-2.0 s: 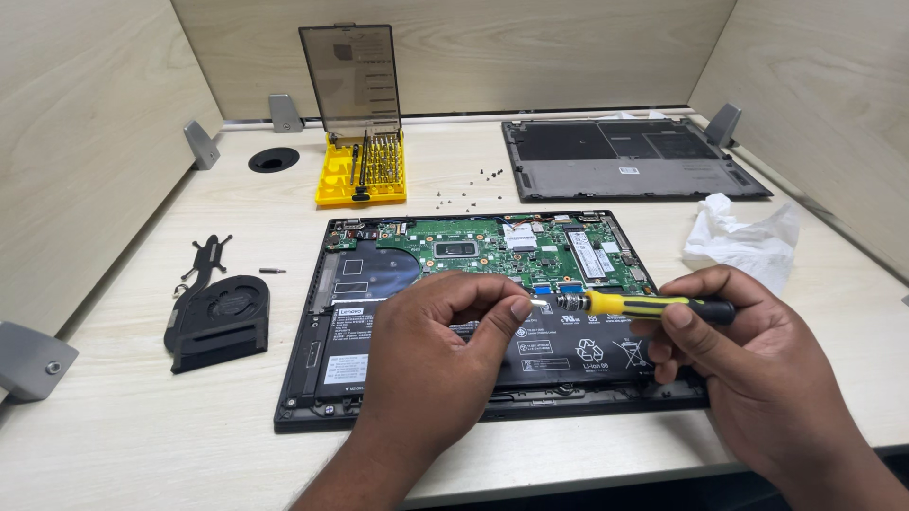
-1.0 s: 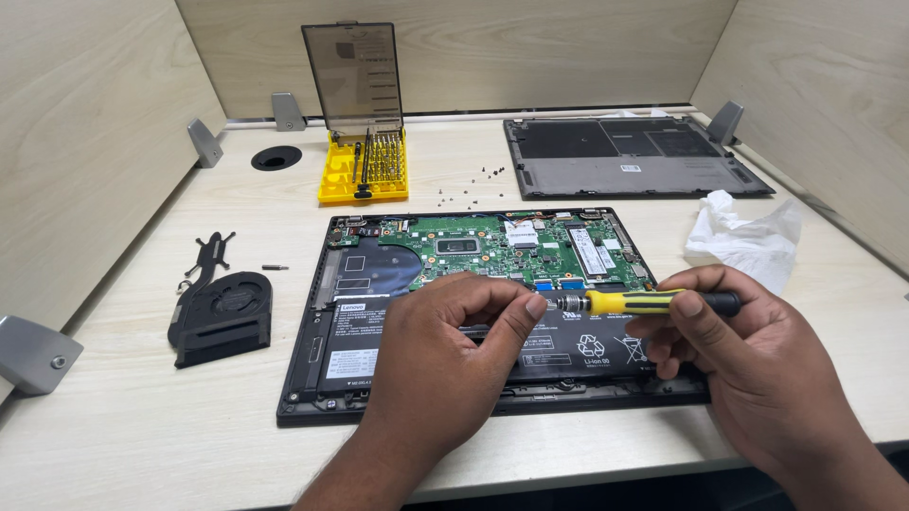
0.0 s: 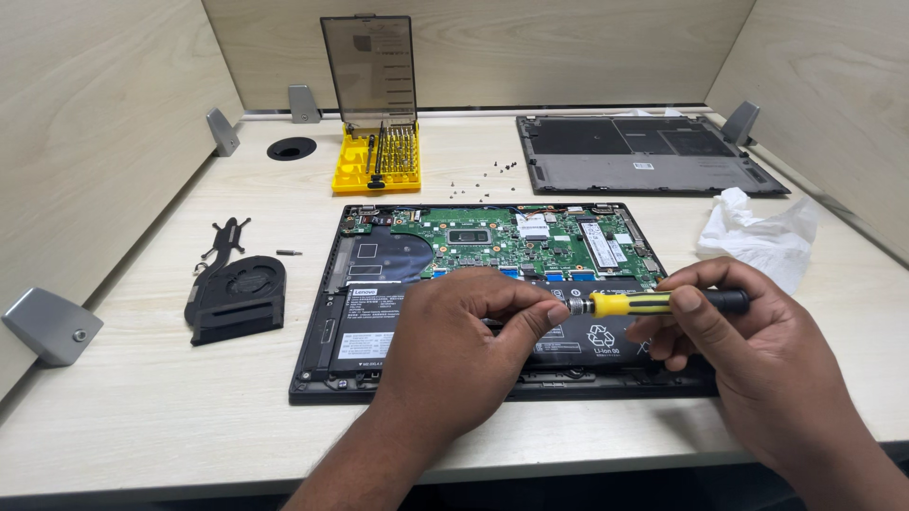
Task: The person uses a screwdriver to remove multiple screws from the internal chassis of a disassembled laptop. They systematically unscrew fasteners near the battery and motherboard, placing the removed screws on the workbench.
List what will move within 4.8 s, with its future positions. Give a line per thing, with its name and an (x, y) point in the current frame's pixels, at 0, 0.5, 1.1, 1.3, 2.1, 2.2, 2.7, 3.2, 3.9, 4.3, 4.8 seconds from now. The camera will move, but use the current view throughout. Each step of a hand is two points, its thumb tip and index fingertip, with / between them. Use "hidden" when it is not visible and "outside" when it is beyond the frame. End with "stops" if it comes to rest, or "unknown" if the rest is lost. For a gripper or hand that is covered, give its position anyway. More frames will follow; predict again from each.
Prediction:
yellow and black screwdriver: (653, 304) (656, 302) (661, 303) (659, 306) (667, 299) (667, 300) (664, 296) (659, 299) (656, 274) (717, 229) (712, 243)
left hand: (563, 310)/(553, 316) (565, 325)/(557, 318) (560, 312)/(553, 306) (559, 316)/(555, 310) (566, 320)/(559, 309) (566, 323)/(559, 310) (570, 323)/(563, 316) (572, 331)/(564, 319) (583, 341)/(560, 336) (553, 290)/(536, 309) (415, 197)/(441, 168)
right hand: (682, 290)/(669, 297) (685, 308)/(675, 270) (690, 303)/(675, 289) (689, 304)/(668, 294) (713, 287)/(681, 285) (711, 288)/(680, 281) (705, 282)/(690, 249) (694, 292)/(679, 275) (695, 237)/(662, 250) (703, 221)/(677, 260) (705, 238)/(664, 259)

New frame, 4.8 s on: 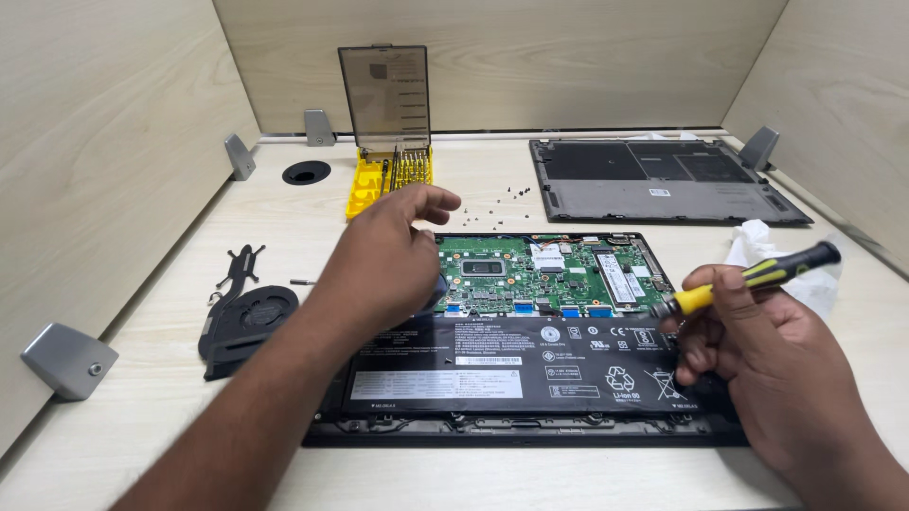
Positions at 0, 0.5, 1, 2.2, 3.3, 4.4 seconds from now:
yellow and black screwdriver: (739, 282) (731, 280) (779, 276) (734, 285) (746, 290) (743, 290)
left hand: (426, 232)/(453, 201) (486, 211)/(491, 201) (495, 221)/(491, 213) (463, 208)/(463, 201) (474, 207)/(477, 204) (481, 211)/(479, 204)
right hand: (731, 277)/(687, 296) (710, 283)/(680, 286) (766, 266)/(730, 283) (708, 293)/(689, 301) (723, 288)/(700, 300) (718, 286)/(694, 297)

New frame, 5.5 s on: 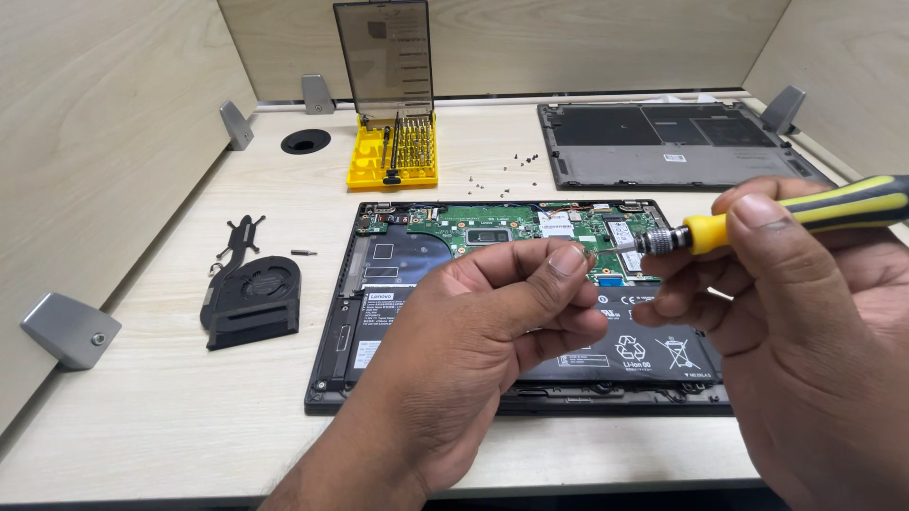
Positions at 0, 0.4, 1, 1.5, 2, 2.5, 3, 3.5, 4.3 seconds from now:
yellow and black screwdriver: (778, 221) (770, 228) (739, 228) (724, 203) (533, 165) (500, 168) (499, 174) (482, 173) (465, 179)
tiny dark screw: (589, 254) (588, 261) (580, 269) (569, 252) (478, 238) (465, 248) (465, 255) hidden hidden
left hand: (567, 251)/(585, 280) (568, 262)/(586, 281) (569, 268)/(574, 287) (514, 278)/(518, 292) (425, 179)/(424, 183) (428, 201)/(423, 201) (417, 188)/(410, 192) (435, 176)/(436, 180) (483, 176)/(477, 180)
right hand: (758, 204)/(712, 215) (751, 217)/(699, 221) (699, 223)/(665, 248) (704, 185)/(661, 226) (505, 180)/(511, 191) (471, 190)/(486, 193) (473, 195)/(487, 196) (463, 206)/(480, 161) (493, 150)/(471, 60)

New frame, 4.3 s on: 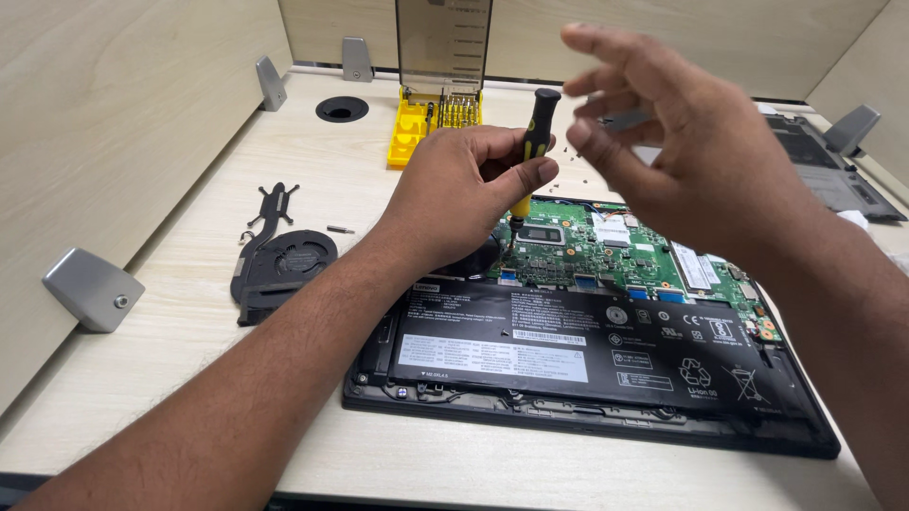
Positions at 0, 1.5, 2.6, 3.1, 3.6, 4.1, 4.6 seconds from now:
left hand: (553, 171)/(542, 173) (567, 181)/(538, 164) (550, 166)/(557, 163) (553, 166)/(559, 158) (564, 189)/(542, 164) (550, 170)/(551, 145) (549, 181)/(535, 177)
right hand: (576, 144)/(572, 35) (552, 111)/(568, 116) stops

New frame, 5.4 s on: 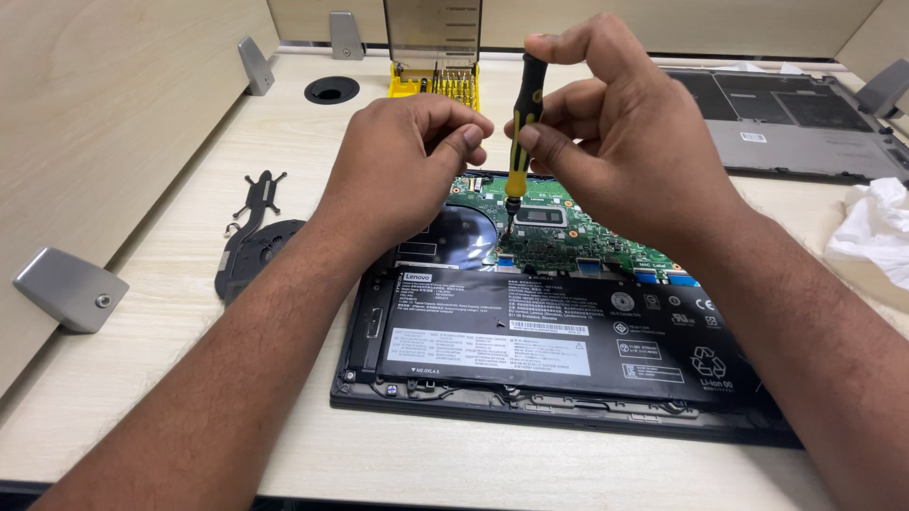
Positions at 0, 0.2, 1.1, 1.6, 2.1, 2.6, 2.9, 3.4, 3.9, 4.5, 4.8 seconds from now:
yellow and black screwdriver: (523, 143) (531, 141) (580, 102) (653, 84) (667, 96) (665, 96) (612, 94) (586, 105) (592, 88) (593, 87) (601, 60)
tiny dark screw: hidden hidden hidden (589, 157) (589, 157) (589, 158) (529, 167) (508, 177) (501, 172) (492, 165) (485, 137)
left hand: (478, 135)/(481, 133) (469, 163)/(468, 160) (476, 187)/(470, 180) (476, 191)/(472, 183) (475, 193)/(468, 185) (475, 188)/(469, 178) (501, 180)/(493, 173) (504, 192)/(496, 182) (492, 147)/(490, 163) (472, 146)/(487, 142) (462, 131)/(483, 136)
right hand: (527, 138)/(542, 59) (526, 144)/(557, 55) (574, 115)/(635, 49) (671, 65)/(731, 21) (685, 75)/(739, 43) (682, 68)/(736, 39) (643, 63)/(690, 21) (612, 71)/(653, 30) (627, 54)/(668, 13) (632, 53)/(673, 14) (650, 43)/outside

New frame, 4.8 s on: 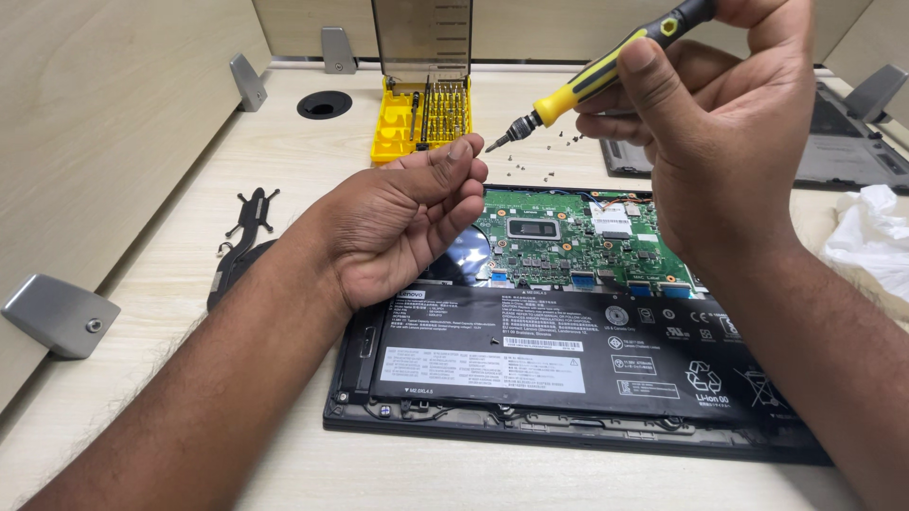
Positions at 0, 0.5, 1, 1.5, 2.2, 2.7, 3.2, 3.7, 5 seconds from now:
yellow and black screwdriver: (596, 77) (595, 76) (591, 80) (599, 77) (537, 155) (528, 170) (527, 172) (515, 176) (515, 177)
tiny dark screw: (483, 152) (487, 149) (482, 150) (490, 153) (494, 258) (492, 264) (493, 266) hidden hidden
left hand: (461, 147)/(481, 150) (470, 154)/(490, 163) (472, 153)/(488, 164) (472, 154)/(491, 161) (447, 134)/(459, 151) (447, 133)/(460, 150) (449, 131)/(461, 146) (495, 168)/(497, 158) (502, 196)/(502, 169)
right hand: (644, 60)/(696, 14) (637, 61)/(693, 20) (636, 70)/(707, 10) (641, 54)/outside (539, 150)/(568, 76) (531, 162)/(560, 86) (527, 167)/(559, 90) (514, 176)/(537, 90) (519, 169)/(535, 95)

